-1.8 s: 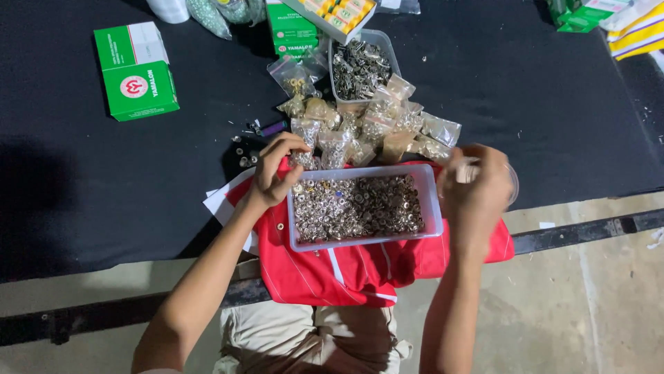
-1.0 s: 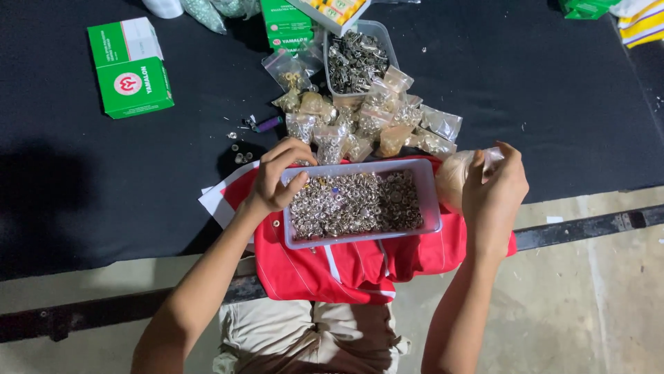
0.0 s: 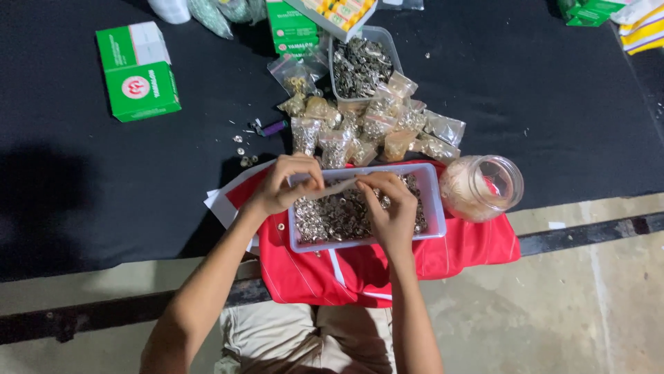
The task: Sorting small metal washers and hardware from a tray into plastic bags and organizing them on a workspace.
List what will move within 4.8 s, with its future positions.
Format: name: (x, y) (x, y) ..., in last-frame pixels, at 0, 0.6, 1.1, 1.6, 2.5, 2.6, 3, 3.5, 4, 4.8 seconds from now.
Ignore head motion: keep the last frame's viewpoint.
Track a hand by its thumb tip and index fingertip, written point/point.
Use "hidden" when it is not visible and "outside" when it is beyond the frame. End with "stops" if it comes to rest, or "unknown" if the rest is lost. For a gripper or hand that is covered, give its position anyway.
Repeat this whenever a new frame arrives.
small clear zip bag: (333, 189) (335, 189) (334, 200) (327, 200) (324, 208) (325, 207) (330, 196) (334, 190) (352, 179) (347, 196)
left hand: (322, 183)/(322, 192) (347, 199)/(344, 183) (343, 191)/(347, 188) (341, 189)/(339, 183) (338, 189)/(341, 186) (339, 190)/(341, 186) (339, 185)/(350, 175) (346, 203)/(351, 184) (338, 185)/(346, 181) (336, 194)/(346, 172)
right hand: (357, 183)/(355, 178) (346, 193)/(349, 183) (354, 187)/(355, 185) (343, 196)/(347, 189) (346, 203)/(349, 203) (350, 203)/(354, 205) (345, 197)/(349, 196) (353, 198)/(354, 195) (377, 194)/(370, 181) (377, 206)/(367, 192)

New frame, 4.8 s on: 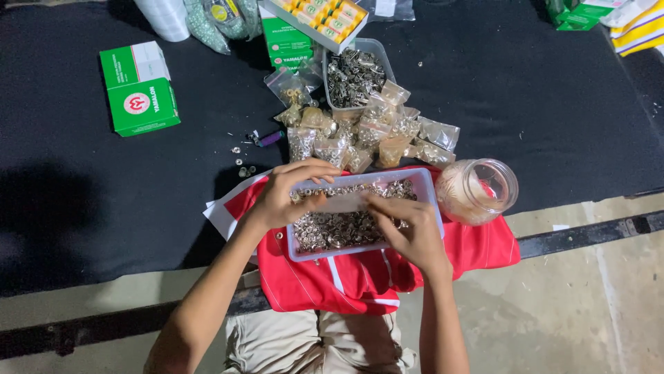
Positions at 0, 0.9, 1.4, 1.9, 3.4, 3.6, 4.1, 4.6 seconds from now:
small clear zip bag: (341, 202) (331, 198) (332, 201) (332, 199) (327, 182) (326, 189) stops
left hand: (331, 200)/(340, 178) (345, 213)/(351, 177) (346, 219)/(351, 186) (346, 216)/(351, 184) (333, 186)/(342, 174) (340, 194)/(347, 171) (347, 204)/(352, 177) (343, 196)/(350, 170)
right hand: (371, 210)/(361, 197) (361, 199)/(360, 189) (364, 200)/(368, 191) (361, 205)/(366, 196) (345, 210)/(344, 201) (350, 195)/(346, 195) (366, 192)/(359, 181) (347, 208)/(345, 206)

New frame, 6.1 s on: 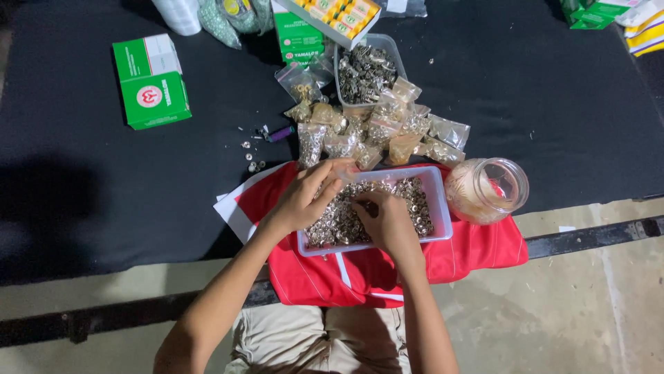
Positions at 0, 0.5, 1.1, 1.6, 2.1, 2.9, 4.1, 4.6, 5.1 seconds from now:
small clear zip bag: (336, 178) (340, 179) (338, 180) (328, 175) (305, 158) (342, 196) (291, 144) (299, 148) (299, 149)
left hand: (341, 183)/(350, 174) (343, 184)/(354, 171) (343, 182)/(356, 170) (335, 171)/(349, 162) (273, 145)/(322, 131) (358, 210)/(366, 177) (284, 142)/(286, 128) (298, 150)/(300, 134) (300, 152)/(304, 137)
right hand: (355, 208)/(352, 201) (342, 216)/(338, 209) (362, 192)/(365, 188) (355, 208)/(353, 201) (348, 210)/(345, 201) (362, 195)/(360, 192) (336, 205)/(338, 192) (322, 211)/(317, 202) (334, 197)/(328, 190)

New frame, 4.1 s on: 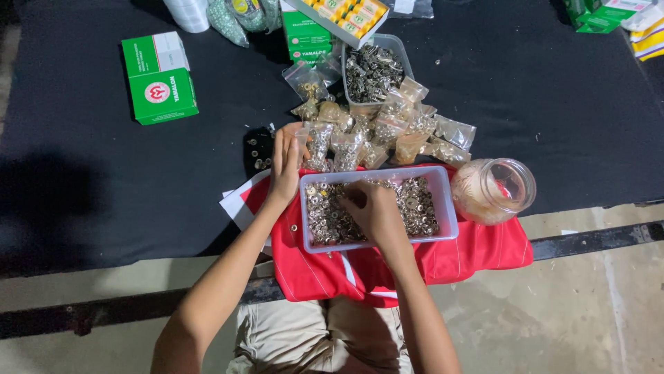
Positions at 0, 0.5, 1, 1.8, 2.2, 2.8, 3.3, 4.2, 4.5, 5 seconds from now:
left hand: (292, 141)/(294, 127) (306, 149)/(308, 133) (308, 151)/(312, 136) (308, 152)/(313, 136) (284, 144)/(295, 137) (297, 147)/(302, 135) (302, 148)/(301, 131) (298, 147)/(302, 134) (298, 147)/(304, 136) (287, 143)/(301, 137)
right hand: (343, 205)/(344, 192) (328, 211)/(324, 202) (341, 196)/(335, 190) (361, 198)/(342, 177) (351, 210)/(344, 189) (354, 215)/(359, 199) (350, 210)/(344, 202) (355, 209)/(355, 202) (361, 206)/(355, 195) (354, 213)/(349, 205)

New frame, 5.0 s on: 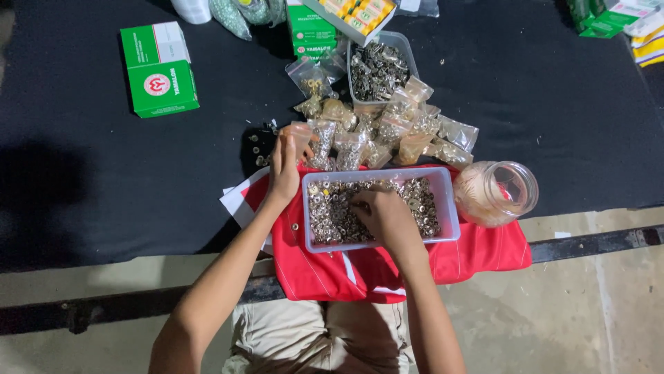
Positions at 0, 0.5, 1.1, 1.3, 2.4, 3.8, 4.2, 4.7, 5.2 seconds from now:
small clear zip bag: (300, 140) (300, 141) (302, 142) (302, 143) (314, 148) (303, 142) (316, 148) (307, 145) (307, 144)
left hand: (289, 139)/(304, 133) (290, 139)/(306, 132) (293, 140)/(306, 131) (295, 140)/(304, 128) (324, 155)/(317, 126) (302, 143)/(310, 139) (322, 153)/(328, 139) (307, 143)/(321, 135) (307, 144)/(320, 138)
right hand: (357, 210)/(352, 202) (359, 204)/(358, 190) (359, 195)/(352, 185) (354, 194)/(350, 188) (350, 183)/(348, 177) (353, 196)/(349, 187) (358, 178)/(357, 172) (342, 176)/(338, 170) (332, 209)/(329, 201)

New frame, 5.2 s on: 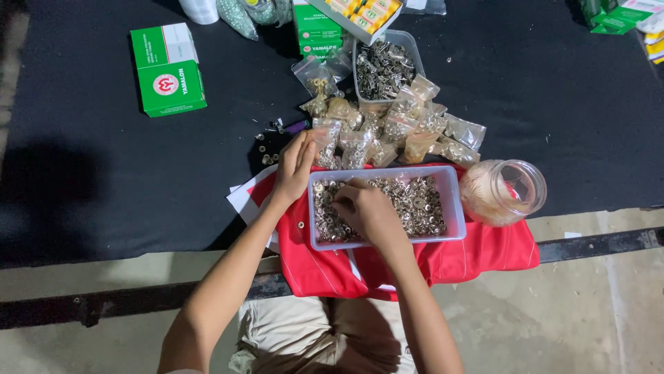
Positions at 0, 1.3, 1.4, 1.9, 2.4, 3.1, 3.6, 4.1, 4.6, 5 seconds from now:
small clear zip bag: (313, 142) (320, 146) (324, 148) (327, 151) (315, 145) (320, 148) (329, 153) (295, 134) (303, 138) (312, 143)
left hand: (313, 143)/(326, 137) (324, 146)/(334, 135) (330, 152)/(337, 141) (332, 152)/(337, 141) (319, 142)/(327, 133) (328, 149)/(334, 137) (333, 157)/(339, 144) (310, 134)/(299, 123) (318, 140)/(307, 117) (334, 147)/(322, 128)
right hand: (337, 207)/(335, 200) (354, 201)/(350, 193) (358, 194)/(355, 186) (349, 157)/(349, 150) (334, 203)/(332, 195) (334, 195)/(333, 187) (347, 155)/(347, 142) (358, 209)/(359, 196) (364, 200)/(360, 191) (363, 196)/(363, 185)

